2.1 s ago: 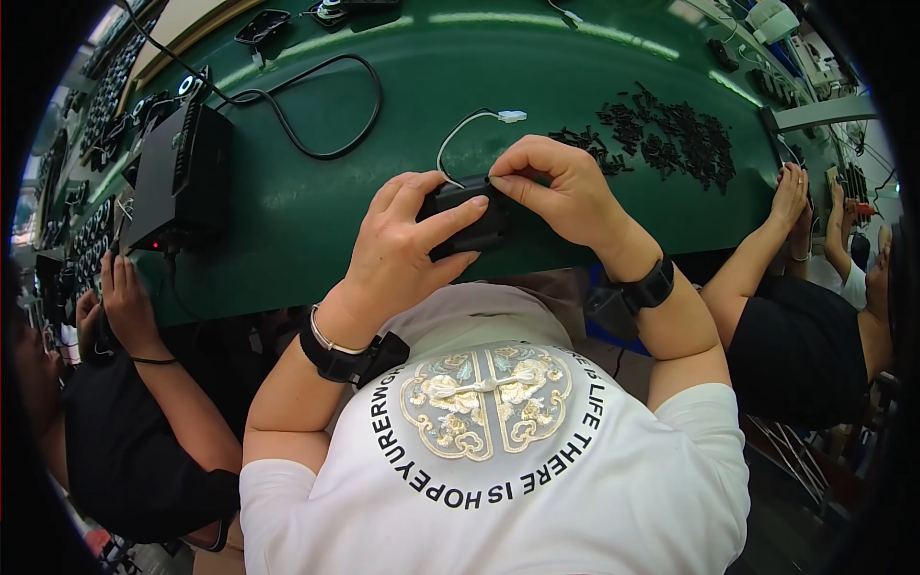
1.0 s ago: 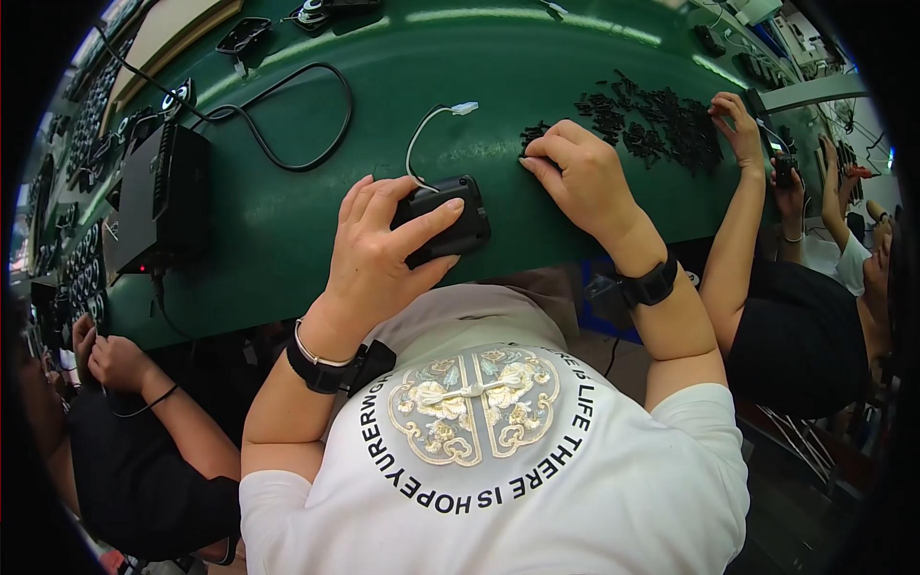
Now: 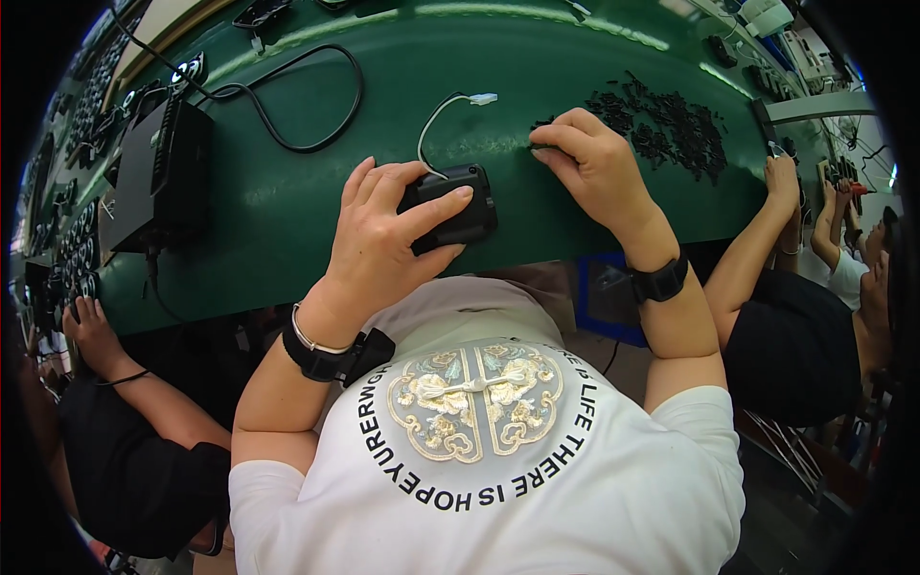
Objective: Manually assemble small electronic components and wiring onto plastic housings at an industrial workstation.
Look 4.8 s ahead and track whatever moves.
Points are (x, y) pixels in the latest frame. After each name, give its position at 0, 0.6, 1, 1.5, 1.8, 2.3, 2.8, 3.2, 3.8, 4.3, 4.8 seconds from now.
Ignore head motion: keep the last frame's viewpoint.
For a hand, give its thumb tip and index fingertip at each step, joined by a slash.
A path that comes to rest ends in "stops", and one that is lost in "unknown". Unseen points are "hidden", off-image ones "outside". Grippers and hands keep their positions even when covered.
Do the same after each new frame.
black speaker housing with white cable: (451, 208) (441, 209) (450, 210) (451, 208) (447, 208) (436, 206) (455, 190) (660, 4) (663, 26) (670, 21) (670, 21)
black speaker housing with white cable: (262, 11) (262, 11) (262, 11) (262, 11) (262, 11) (262, 11) (262, 11) (262, 11) (262, 11) (262, 11) outside
left hand: (446, 245)/(469, 197) (448, 249)/(463, 203) (450, 250)/(468, 203) (449, 248)/(472, 198) (452, 243)/(474, 196) (451, 242)/(469, 200) (440, 231)/(460, 175) (650, 24)/outside (667, 37)/(664, 18) outside (331, 22)/outside
right hand: (539, 157)/(542, 143) (434, 175)/(431, 168) (482, 161)/(474, 149) (540, 132)/(540, 129) (474, 247)/(478, 240) (454, 239)/(453, 232) (593, 176)/(604, 173) (645, 199)/(655, 200) (643, 215)/(650, 212) (576, 87)/(576, 50) (403, 12)/outside

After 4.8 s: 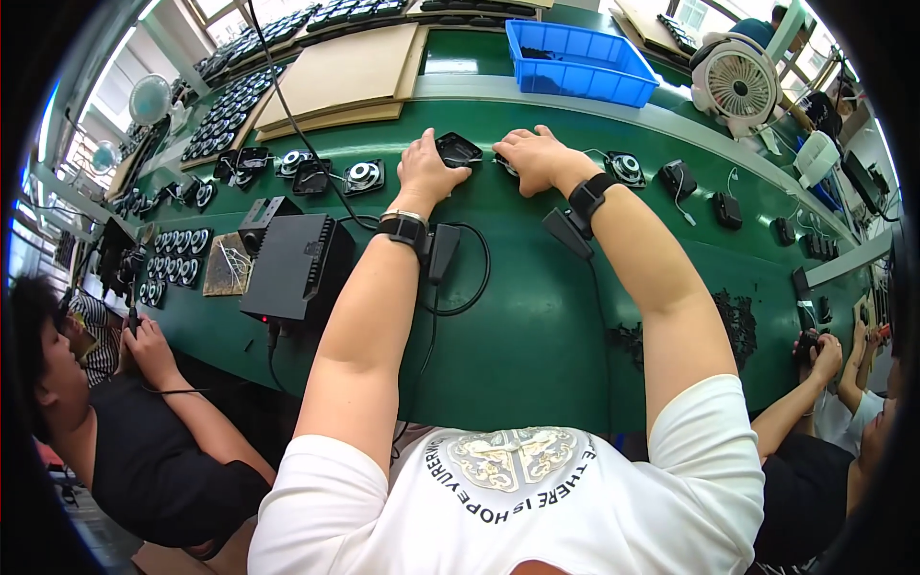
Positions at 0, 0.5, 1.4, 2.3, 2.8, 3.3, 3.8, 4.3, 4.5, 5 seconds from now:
black speaker housing with white cable: (457, 149) (460, 264) (544, 393) (548, 402) (550, 376) (556, 384) (556, 382) (562, 387) stops
round speaker on black plate: (510, 161) (523, 295) hidden hidden hidden (532, 366) hidden hidden hidden (548, 386)
left hand: (465, 173)/(427, 130) (459, 283)/(447, 241) (527, 360)/(541, 379) (567, 373)/(572, 366) (539, 355)/(541, 342) (551, 342)/(553, 339) (571, 350)/(572, 339) (559, 364)/(559, 348) (562, 362)/(560, 350) (548, 396)/(595, 328)
right hand: (526, 186)/(497, 147) (525, 322)/(516, 258) (533, 409)/(553, 339) (552, 396)/(565, 342) (542, 384)/(562, 328) (548, 395)/(566, 337) (549, 390)/(567, 332) (555, 397)/(578, 340) (554, 398)/(577, 342) (563, 401)/(583, 343)

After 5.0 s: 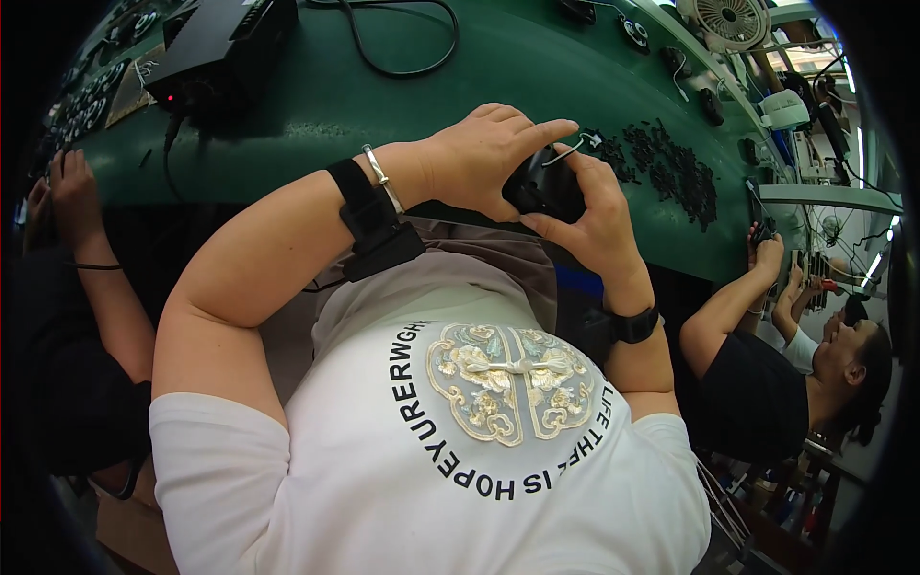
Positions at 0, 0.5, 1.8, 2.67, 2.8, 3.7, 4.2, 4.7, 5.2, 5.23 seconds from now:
black speaker housing with white cable: (546, 184) (561, 134) (531, 161) (493, 159) (491, 162) (500, 185) stops
round speaker on black plate: (517, 187) (545, 138) hidden hidden hidden hidden hidden hidden hidden hidden
small black screw: hidden hidden hidden hidden hidden hidden hidden hidden (623, 181) (594, 188)
left hand: (513, 206)/(583, 118) (542, 176)/(539, 65) (482, 144)/(487, 123) (480, 198)/(510, 148) (472, 198)/(510, 151) (486, 223)/(527, 177) stops
right hand: (531, 214)/(561, 143) (564, 172)/(556, 112) (531, 201)/(530, 123) (581, 194)/(601, 157) (659, 193)/(676, 181) (532, 145)/(540, 146) (616, 169)/(617, 162) (596, 158)/(597, 152) (629, 187)/(631, 180) (609, 189)/(610, 182)

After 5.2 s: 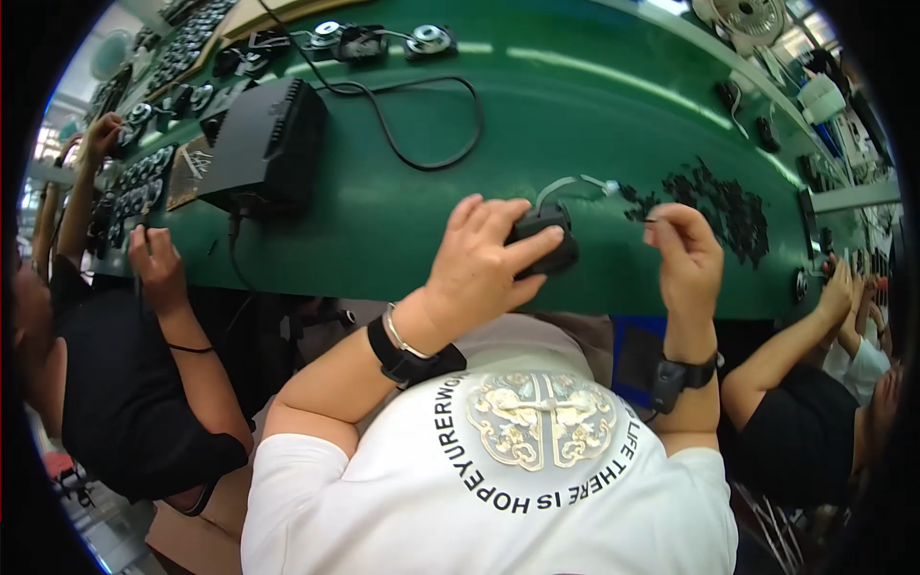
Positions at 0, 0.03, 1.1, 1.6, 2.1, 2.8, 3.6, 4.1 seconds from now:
small black screw: (648, 221) (621, 233) hidden hidden hidden hidden hidden hidden
right hand: (655, 226)/(655, 219) (634, 232)/(635, 225) (622, 187)/(626, 179) (633, 202)/(633, 198) (515, 198)/(539, 189) (527, 211)/(535, 198) (512, 195)/(524, 183) (541, 174)/(550, 163)

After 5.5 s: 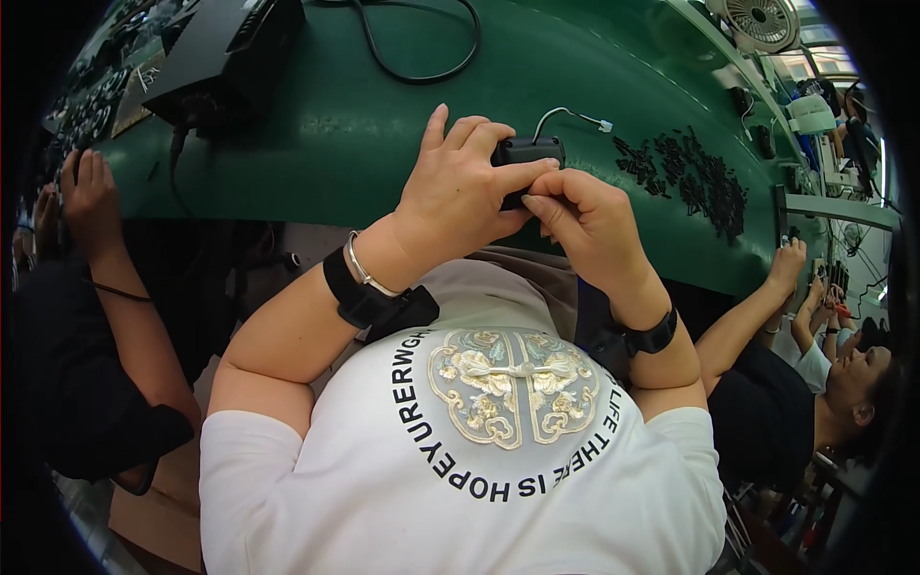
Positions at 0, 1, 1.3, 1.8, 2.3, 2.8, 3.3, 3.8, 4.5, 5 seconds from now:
black speaker housing with white cable: (528, 171) (530, 168) (534, 148) outside (647, 6) (662, 14) stops
black speaker housing with white cable: hidden hidden outside outside outside outside outside outside (419, 69) (471, 93)
round speaker on black plate: outside outside outside outside outside outside outside outside (484, 153) (502, 165)
left hand: (517, 206)/(546, 168) (516, 201)/(545, 163) (504, 181)/(543, 136) (639, 11)/outside (642, 27)/outside outside outside outside (417, 33)/(455, 26) (480, 53)/(524, 58)
right hand: (532, 201)/(532, 196) (575, 195)/(582, 191) (660, 217)/(662, 222) (664, 256)/(669, 262) (713, 223)/(717, 231) outside outside outside (466, 193)/(511, 119) (458, 164)/(531, 60)

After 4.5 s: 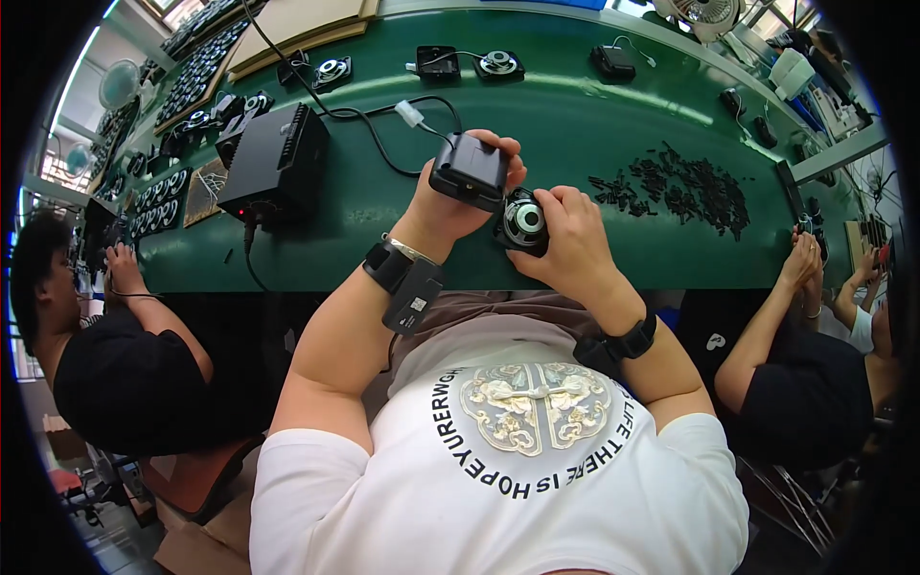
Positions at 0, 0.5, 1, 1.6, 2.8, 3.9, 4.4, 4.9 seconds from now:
black speaker housing with white cable: (470, 170) (509, 181) (572, 197) (562, 230) (567, 227) (563, 226) (567, 223) (557, 223)
left hand: (462, 143)/(486, 135) (508, 152)/(535, 148) (562, 186)/(571, 157) (559, 214)/(569, 195) (534, 250)/(567, 154) (536, 250)/(557, 179) (534, 246)/(562, 187) (525, 246)/(545, 189)
right hand: (518, 252)/(537, 191) (512, 230)/(540, 150) (559, 231)/(576, 162) (554, 252)/(576, 193) (572, 259)/(571, 198) (565, 259)/(565, 201) (562, 258)/(570, 197) (545, 254)/(567, 197)

